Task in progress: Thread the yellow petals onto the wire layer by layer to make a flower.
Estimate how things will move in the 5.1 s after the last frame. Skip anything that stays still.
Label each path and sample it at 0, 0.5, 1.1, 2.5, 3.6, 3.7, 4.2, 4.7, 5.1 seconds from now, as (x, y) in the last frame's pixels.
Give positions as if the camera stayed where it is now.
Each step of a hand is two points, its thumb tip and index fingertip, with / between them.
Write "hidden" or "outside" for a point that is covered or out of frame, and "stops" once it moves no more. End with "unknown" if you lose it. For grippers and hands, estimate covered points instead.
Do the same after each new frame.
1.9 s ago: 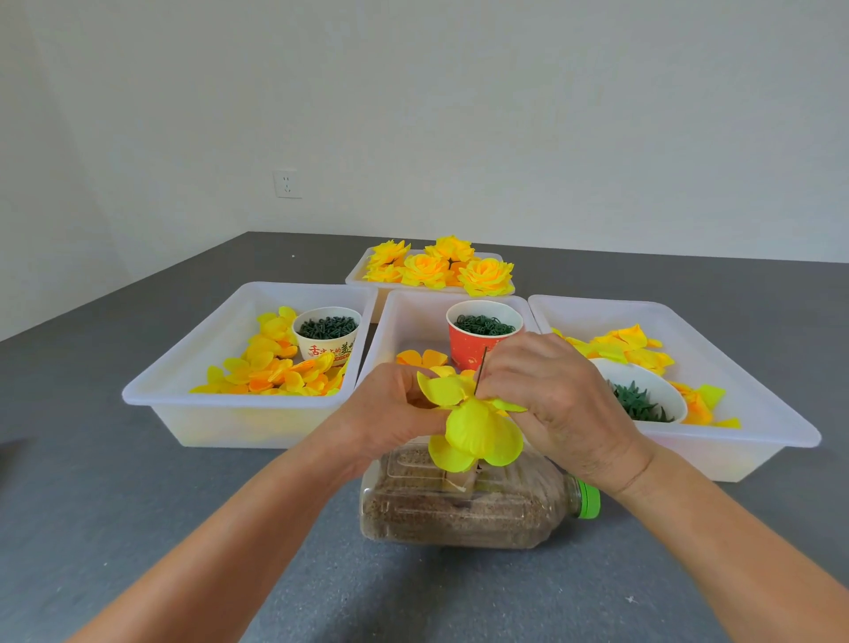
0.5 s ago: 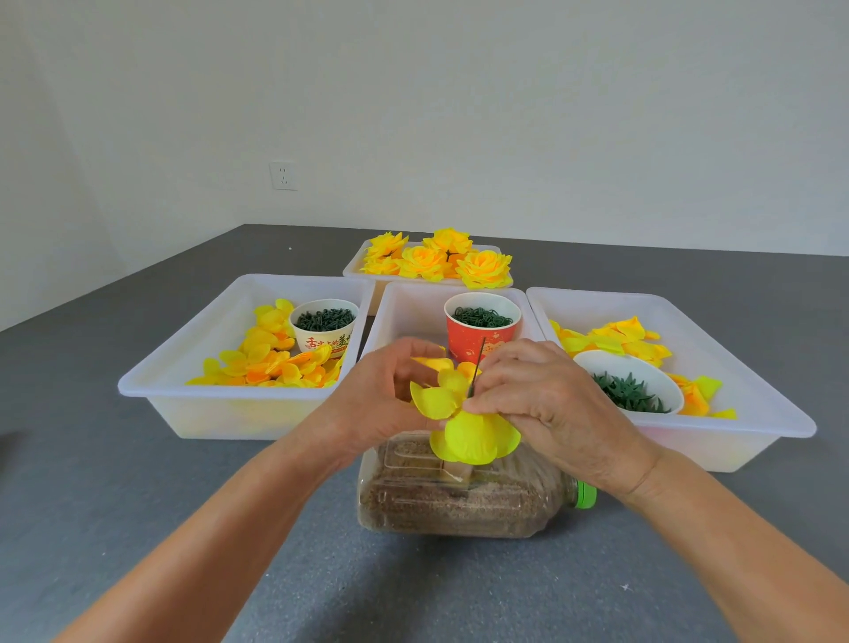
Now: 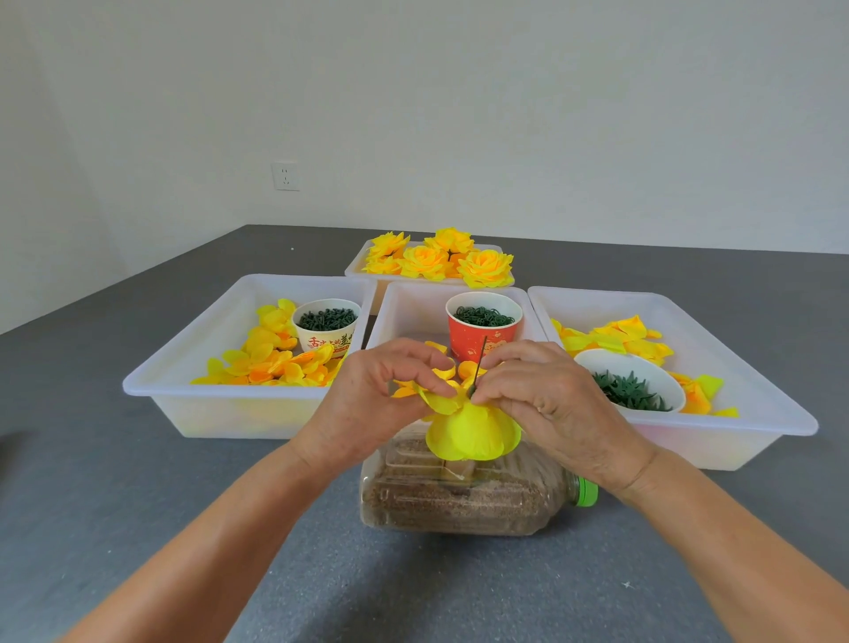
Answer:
yellow four-lobed petal layer: hidden hidden hidden hidden hidden hidden (604, 294) (542, 313) (530, 319)
left hand: (450, 402)/(461, 378) (460, 424)/(435, 380) (440, 439)/(429, 412) (456, 363)/(460, 362) (488, 400)/(488, 403) (493, 400)/(487, 401) (492, 400)/(483, 401) (484, 396)/(484, 396) (484, 397)/(483, 405)
right hand: (486, 398)/(473, 401) (486, 405)/(470, 401) (484, 398)/(476, 402) (457, 405)/(464, 402) (601, 331)/(614, 303) (590, 347)/(604, 326) (616, 298)/(616, 302) (540, 315)/(546, 309) (517, 322)/(523, 307)

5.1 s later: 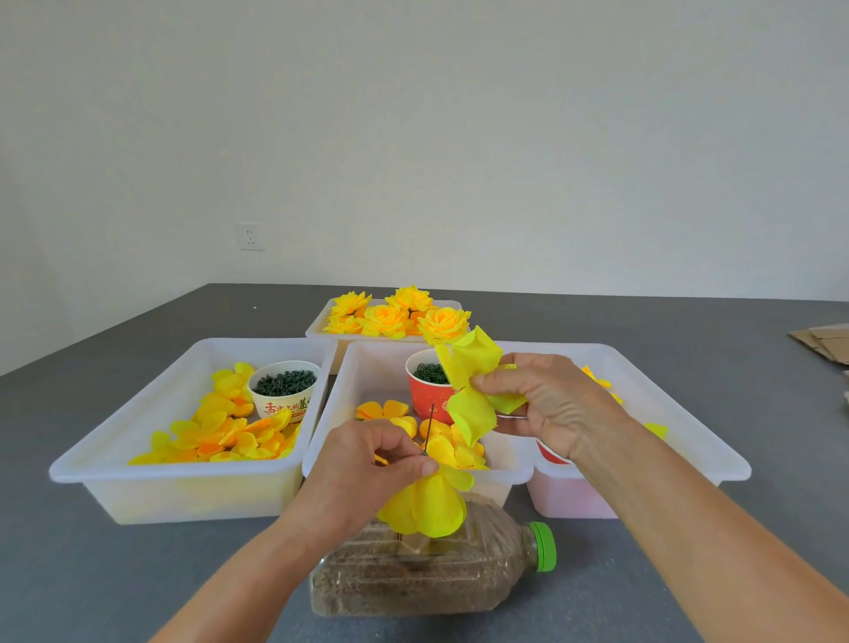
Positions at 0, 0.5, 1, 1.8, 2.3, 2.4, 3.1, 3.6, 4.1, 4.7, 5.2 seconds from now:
yellow layered flower on wire: (428, 497) (423, 499) (423, 500) (419, 503) (417, 505) (417, 506) (412, 502) (412, 504) (412, 504) (402, 530) (402, 530)
yellow four-lobed petal layer: (478, 382) (500, 419) (483, 381) (429, 399) (434, 401) (434, 399) (431, 398) (438, 397) (429, 420) (435, 419) (428, 436)
left hand: (436, 463)/(433, 473) (436, 462)/(429, 468) (436, 461)/(429, 469) (437, 460)/(428, 473) (436, 459)/(434, 465) (433, 459)/(429, 469) (422, 464)/(426, 456) (425, 465)/(425, 461) (419, 460)/(422, 452) (399, 388)/(396, 439) (416, 429)/(400, 440)
right hand: (465, 385)/(471, 370) (506, 409)/(507, 410) (496, 389)/(489, 374) (421, 399)/(418, 386) (419, 405)/(425, 397) (419, 407)/(424, 396) (422, 405)/(419, 390) (433, 409)/(429, 391) (429, 423)/(425, 408) (426, 426)/(431, 408) (426, 439)/(427, 420)

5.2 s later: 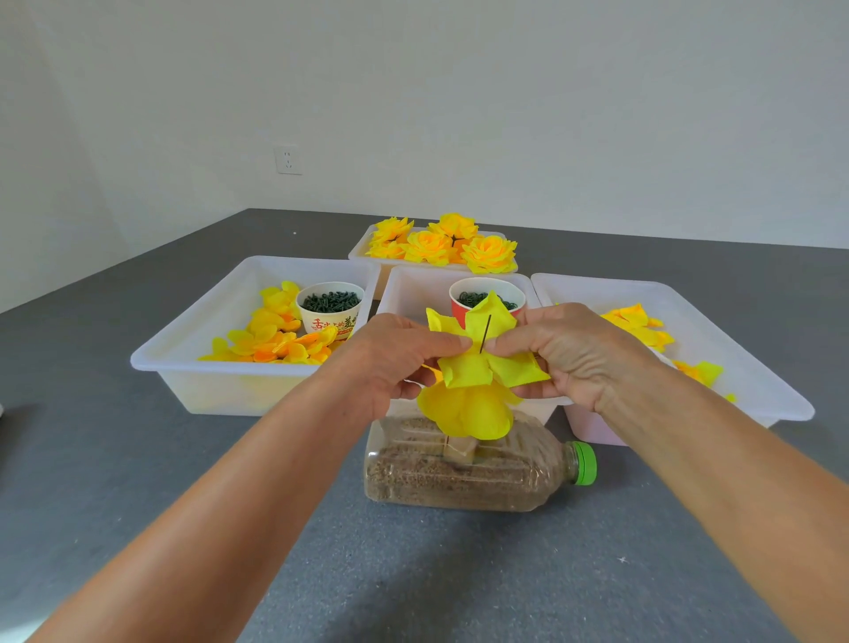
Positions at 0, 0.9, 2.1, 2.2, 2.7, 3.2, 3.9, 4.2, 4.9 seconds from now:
yellow four-lobed petal layer: (482, 350) (476, 370) (475, 384) (476, 385) (474, 384) (469, 395) (474, 405) (478, 398) (479, 396)
left hand: (470, 343)/(452, 352) (467, 361)/(449, 358) (466, 379)/(448, 371) (466, 379)/(446, 369) (465, 376)/(448, 368) (465, 375)/(441, 367) (490, 374)/(482, 377) (489, 382)/(480, 379) (493, 382)/(481, 380)
right hand: (480, 352)/(481, 335) (478, 372)/(483, 357) (475, 387)/(479, 367) (475, 389)/(478, 371) (472, 385)/(481, 338) (461, 383)/(464, 374) (464, 398)/(475, 374) (499, 372)/(501, 361) (573, 341)/(584, 331)

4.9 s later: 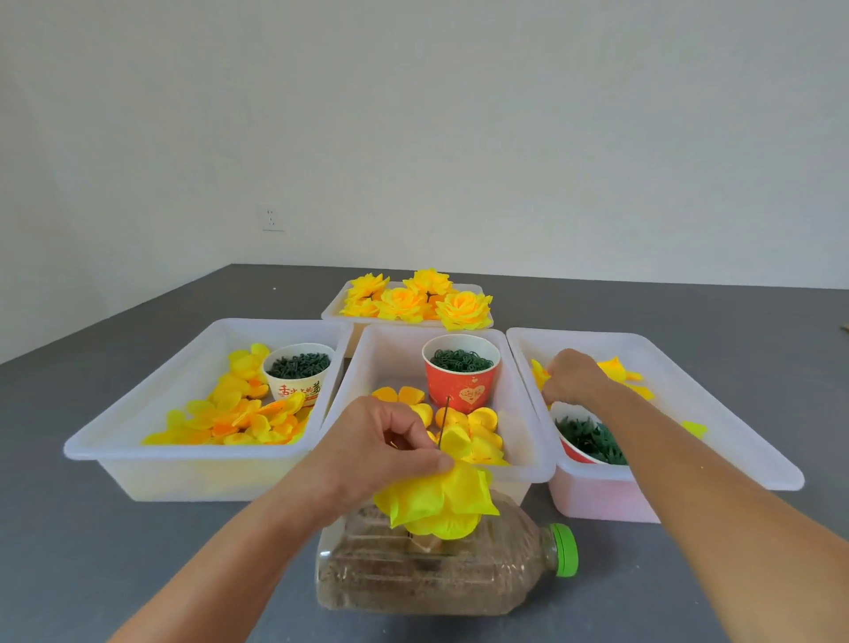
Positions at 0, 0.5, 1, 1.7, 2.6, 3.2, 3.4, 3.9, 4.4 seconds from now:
yellow four-lobed petal layer: hidden (544, 373) (558, 337) (479, 379) (436, 391) (443, 417) (441, 425) (440, 427) (432, 433)
left hand: (454, 465)/(438, 467) (452, 461)/(434, 466) (452, 458)/(432, 466) (452, 461)/(435, 466) (454, 460)/(439, 464) (449, 461)/(437, 463) (443, 453)/(426, 450) (440, 457)/(424, 457) (440, 465)/(441, 440)
right hand: (550, 402)/(559, 391) (567, 370)/(563, 381) (566, 341)/(568, 331) (475, 389)/(482, 371) (445, 399)/(438, 384) (458, 399)/(439, 388) (467, 395)/(448, 393) (459, 406)/(444, 401) (459, 422)/(442, 426)

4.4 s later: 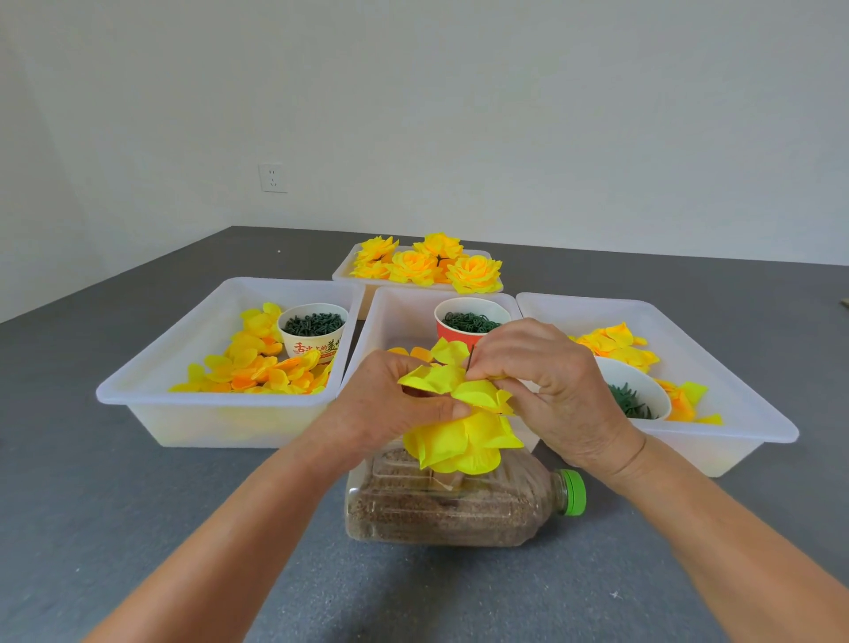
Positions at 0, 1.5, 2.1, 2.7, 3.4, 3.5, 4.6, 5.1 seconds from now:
yellow four-lobed petal layer: (459, 382) (459, 410) (458, 413) (458, 431) (459, 434) (466, 433) (465, 420) (465, 421)
left hand: (465, 411)/(466, 388) (422, 411)/(440, 405) (415, 427)/(438, 424) (468, 399)/(460, 404) (470, 411)/(461, 421) (476, 415)/(462, 423) (473, 409)/(456, 413) (475, 410)/(460, 410)
right hand: (485, 372)/(469, 374) (482, 399)/(467, 398) (500, 414)/(463, 417) (463, 419)/(466, 413) (467, 415)/(468, 407) (496, 381)/(495, 380) (567, 354)/(568, 352) (555, 364)/(558, 357)

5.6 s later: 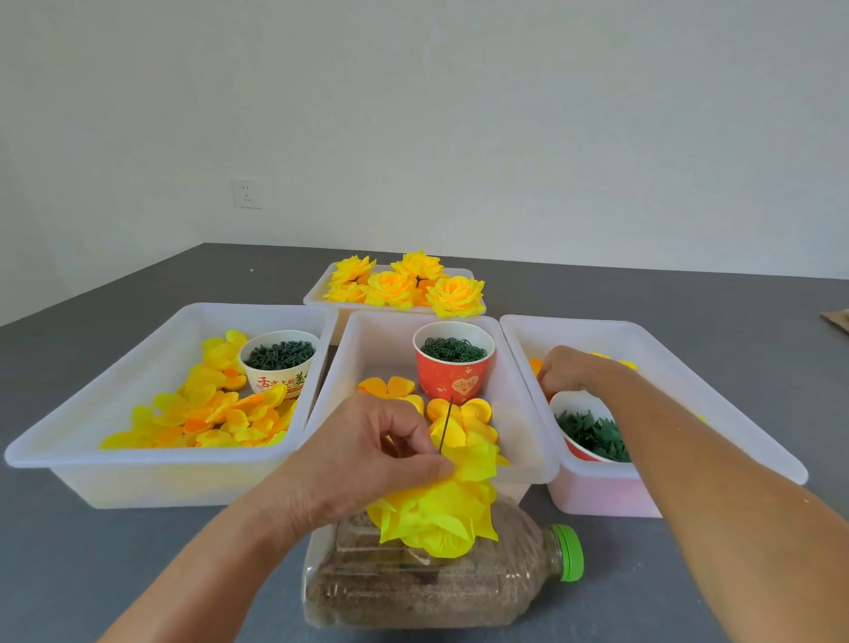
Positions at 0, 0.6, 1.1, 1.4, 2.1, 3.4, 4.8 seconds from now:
yellow four-lobed petal layer: (439, 493) (438, 490) (436, 474) stops
yellow four-lobed petal layer: hidden (554, 338) (557, 301) (480, 329) (439, 334) (467, 381) (462, 371)
left hand: (452, 467)/(435, 480) (451, 466)/(433, 480) (452, 426)/(440, 436) (471, 338)/(442, 325) (429, 321)/(439, 316) (433, 366)/(420, 361) (442, 411)/(437, 403)
right hand: (546, 403)/(548, 399) (556, 333)/(570, 341) (565, 273)/(562, 268) (494, 307)/(479, 296) (458, 351)/(441, 317) (456, 372)/(451, 359) (463, 359)/(459, 364)

